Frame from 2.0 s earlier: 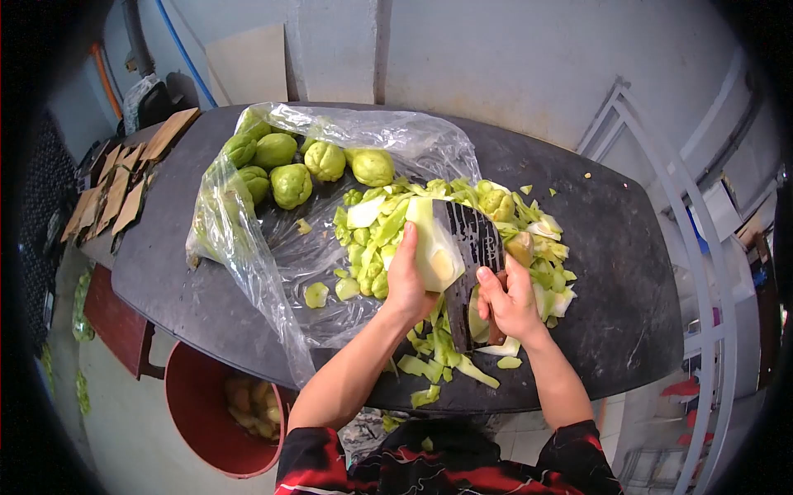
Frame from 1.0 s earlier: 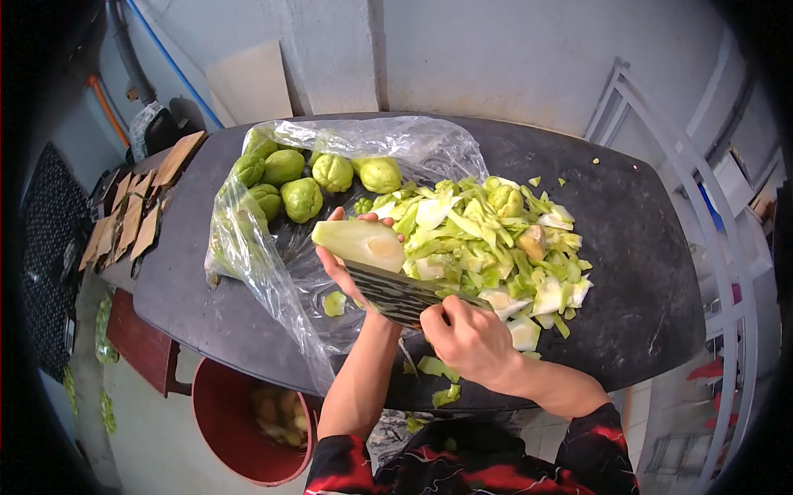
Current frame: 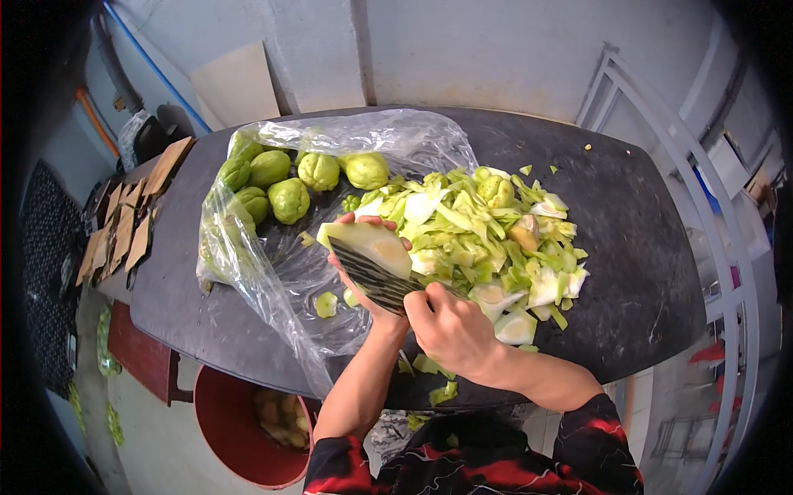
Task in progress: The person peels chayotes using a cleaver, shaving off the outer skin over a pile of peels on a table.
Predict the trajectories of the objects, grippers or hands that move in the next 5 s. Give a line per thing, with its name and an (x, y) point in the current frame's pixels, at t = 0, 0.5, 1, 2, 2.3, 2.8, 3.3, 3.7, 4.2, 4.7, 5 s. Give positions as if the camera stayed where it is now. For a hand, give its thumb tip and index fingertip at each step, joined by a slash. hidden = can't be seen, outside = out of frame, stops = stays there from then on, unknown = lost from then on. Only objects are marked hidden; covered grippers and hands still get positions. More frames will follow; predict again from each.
cleaver with black striped blade: (378, 280) (379, 276) (392, 247) (478, 202) (436, 255) (496, 250) (485, 253) (496, 257) (528, 238) (521, 233) (502, 229)
peeled chayote half: (368, 246) (376, 244) (386, 234) (385, 225) (389, 240) (278, 313) hidden hidden hidden hidden hidden
whole green chayote: (365, 170) (365, 170) (365, 170) (365, 170) (365, 170) (365, 170) (365, 170) (365, 170) (373, 172) (362, 153) (417, 236)
left hand: (321, 259)/(347, 220) (325, 256)/(358, 216) (395, 260)/(358, 194) (373, 214)/(385, 194) (429, 253)/(418, 209) (270, 317)/(260, 281) (301, 416)/(304, 419) (197, 350)/(180, 341) (360, 184)/(386, 151) (369, 148)/(352, 138) (385, 217)/(407, 210)
right hand: (421, 311)/(423, 306) (418, 312)/(422, 301) (431, 298)/(434, 279) (498, 234)/(515, 235) (489, 271)/(492, 272) (530, 281)/(538, 278) (524, 282)/(539, 282) (529, 284)/(543, 281) (554, 287)/(553, 260) (550, 280)/(550, 252) (530, 272)/(535, 250)

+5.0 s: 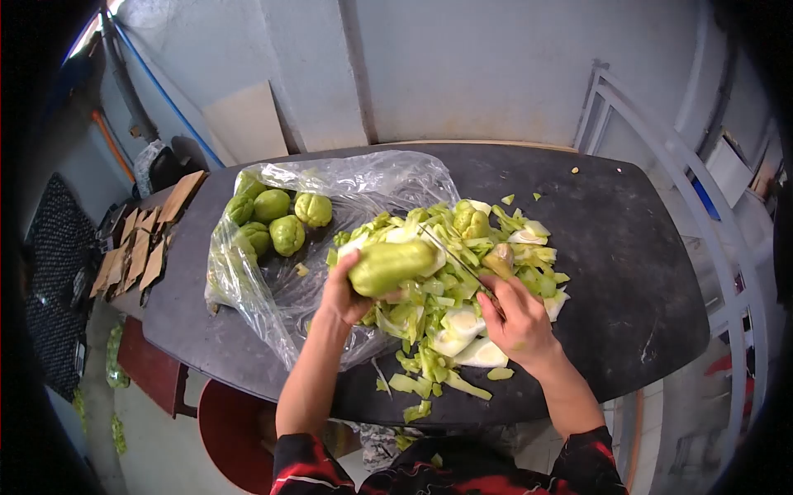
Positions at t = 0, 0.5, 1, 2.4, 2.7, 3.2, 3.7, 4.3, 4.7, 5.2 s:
cleaver with black striped blade: (452, 257) (410, 257) (403, 245) (364, 290) (371, 291) (419, 255) (415, 249) (395, 291) (358, 309) (404, 280)
whole green chayote: (389, 266) (373, 265) (358, 261) (350, 262) (355, 265) (362, 280) (360, 285) (358, 280) (360, 270) (353, 277)
left hand: (355, 249)/(381, 243) (356, 270)/(361, 249) (349, 273)/(342, 250) (338, 286)/(362, 264) (342, 295)/(370, 273) (355, 306)/(378, 271) (347, 292)/(383, 273) (376, 307)/(378, 269) (378, 288)/(348, 251) (384, 303)/(360, 253)
right hand: (482, 296)/(485, 275) (452, 292)/(441, 272) (417, 272)/(418, 254) (403, 305)/(390, 293) (411, 299)/(401, 288) (455, 279)/(448, 268) (446, 280)/(443, 273) (436, 304)/(426, 293) (397, 320)/(386, 313) (430, 290)/(423, 282)

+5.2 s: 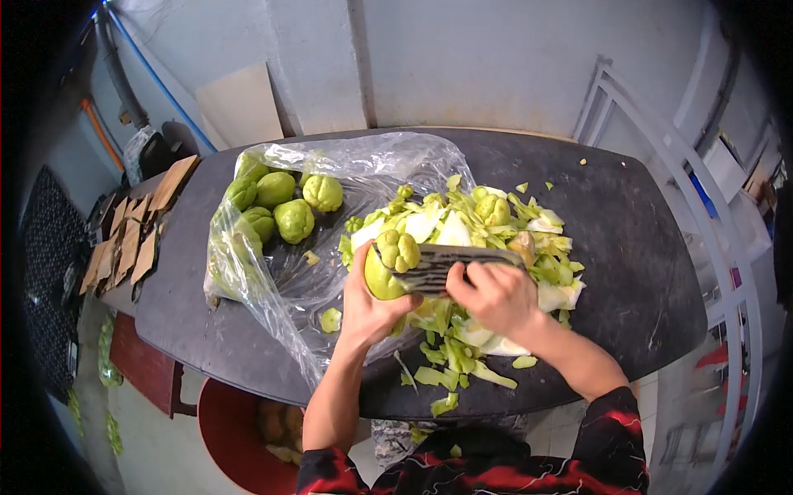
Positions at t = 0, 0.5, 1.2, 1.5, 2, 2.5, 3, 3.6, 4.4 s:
cleaver with black striped blade: (440, 269) (453, 239) (419, 288) (423, 285) (424, 296) (460, 289) (473, 270) (449, 295) (458, 287)
whole green chayote: (389, 266) (373, 261) (395, 243) (414, 238) (418, 243) (444, 234) (437, 242) (449, 241) (452, 242)
left hand: (420, 294)/(389, 239) (325, 246)/(365, 227) (362, 226)/(401, 224) (380, 224)/(424, 223) (380, 227)/(428, 225) (409, 226)/(448, 218) (414, 232)/(447, 228) (429, 246)/(458, 233) (433, 252)/(460, 242)
right hand: (467, 279)/(461, 271) (487, 270)/(489, 263) (460, 295)/(458, 290) (463, 291)/(461, 287) (468, 299)/(471, 294) (498, 300)/(499, 293) (509, 280)/(507, 276) (493, 300)/(492, 292) (496, 292)/(495, 290)

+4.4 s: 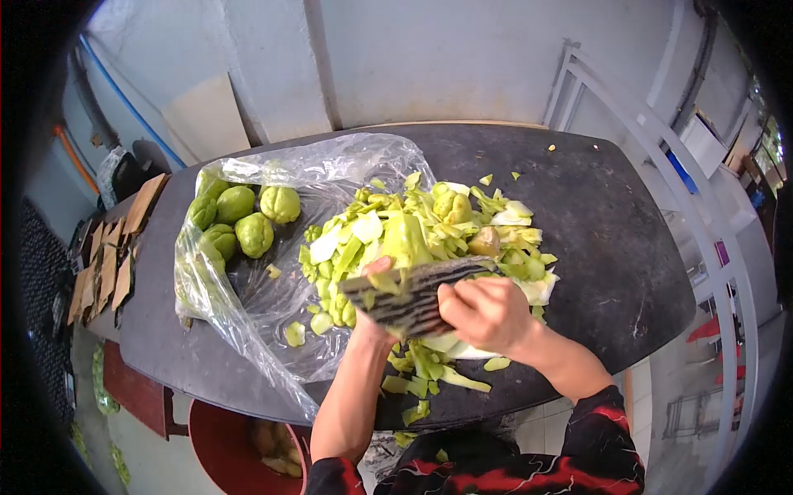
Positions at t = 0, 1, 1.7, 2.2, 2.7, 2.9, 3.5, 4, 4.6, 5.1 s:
cleaver with black striped blade: (406, 297) (421, 276) (417, 295) (412, 292) (426, 267) (404, 302) (431, 242) (423, 265) (422, 275) (429, 267)
whole green chayote: (403, 247) (399, 260) (396, 253) (374, 253) (374, 265) (378, 255) (397, 272) (394, 273) (379, 262) (373, 265)
left hand: (382, 261)/(413, 247) (380, 262)/(405, 245) (374, 260)/(406, 248) (337, 253)/(373, 230) (337, 257)/(372, 229) (338, 258)/(380, 234) (359, 260)/(394, 236) (360, 263)/(394, 241) (337, 255)/(372, 231) (335, 258)/(370, 233)
right hand: (449, 299)/(447, 298) (456, 280)/(455, 279) (452, 295)/(453, 293) (452, 293)/(453, 288) (456, 278)/(461, 272) (451, 302)/(447, 300) (464, 268)/(469, 260) (456, 274)/(465, 280) (450, 280)/(462, 286) (460, 278)/(455, 269)

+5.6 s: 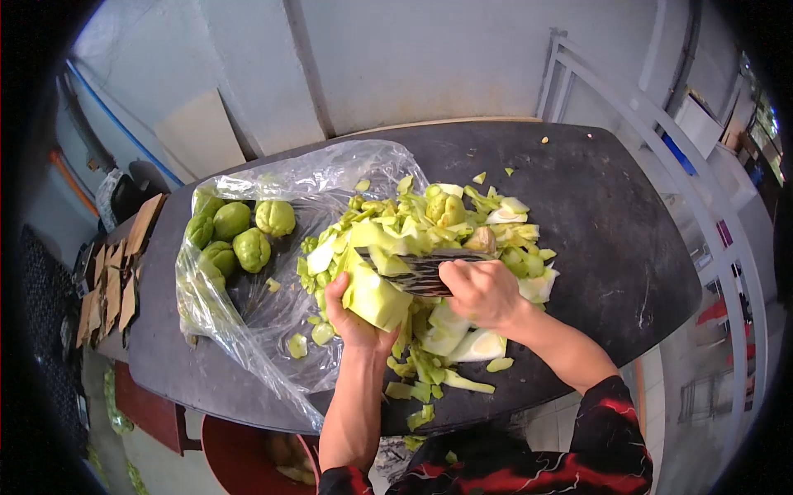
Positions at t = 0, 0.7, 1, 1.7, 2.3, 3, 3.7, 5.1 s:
cleaver with black striped blade: (415, 271) (423, 245) (415, 270) (397, 312) (408, 287) (412, 299) (419, 274) (395, 317)
whole green chayote: (377, 278) (368, 268) (373, 276) (368, 266) (368, 275) (360, 268) (365, 274) (366, 273)
left hand: (338, 272)/(370, 242) (328, 263)/(362, 242) (333, 266)/(365, 244) (334, 267)/(369, 243) (329, 269)/(368, 243) (323, 264)/(363, 241) (331, 268)/(357, 243) (332, 268)/(376, 254)
right hand: (458, 282)/(459, 280) (465, 268)/(469, 260) (457, 284)/(465, 281) (444, 308)/(444, 306) (452, 289)/(460, 294) (447, 297)/(445, 296) (459, 286)/(456, 277) (437, 308)/(441, 308)

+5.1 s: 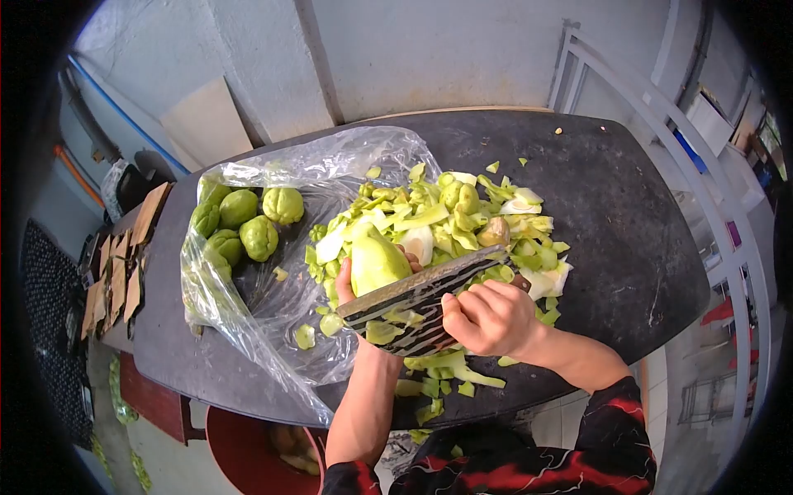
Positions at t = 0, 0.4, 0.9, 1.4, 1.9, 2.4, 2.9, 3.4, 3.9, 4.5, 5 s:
cleaver with black striped blade: (409, 311) (427, 272) (433, 258) (433, 264) (420, 288) (411, 311) (433, 272) (429, 270) (436, 247) (431, 258) (410, 313)
whole green chayote: (378, 264) (371, 268) (383, 273) (386, 272) (368, 261) (372, 268) (367, 268) (384, 270) (395, 274) (366, 266) (373, 265)
left hand: (342, 258)/(389, 244) (330, 263)/(363, 233) (342, 267)/(381, 235) (343, 264)/(381, 233) (328, 254)/(370, 235) (337, 260)/(373, 240) (330, 260)/(358, 236) (347, 267)/(381, 234) (359, 275)/(397, 239) (324, 257)/(360, 229) (334, 267)/(387, 242)
right hand: (453, 302)/(457, 302) (466, 278)/(471, 280) (473, 277)/(470, 261) (472, 266)/(476, 272) (460, 289)/(467, 286) (452, 302)/(451, 301) (465, 277)/(467, 274) (467, 284)/(468, 270) (474, 265)/(477, 260) (471, 272)/(480, 269) (453, 307)/(456, 306)

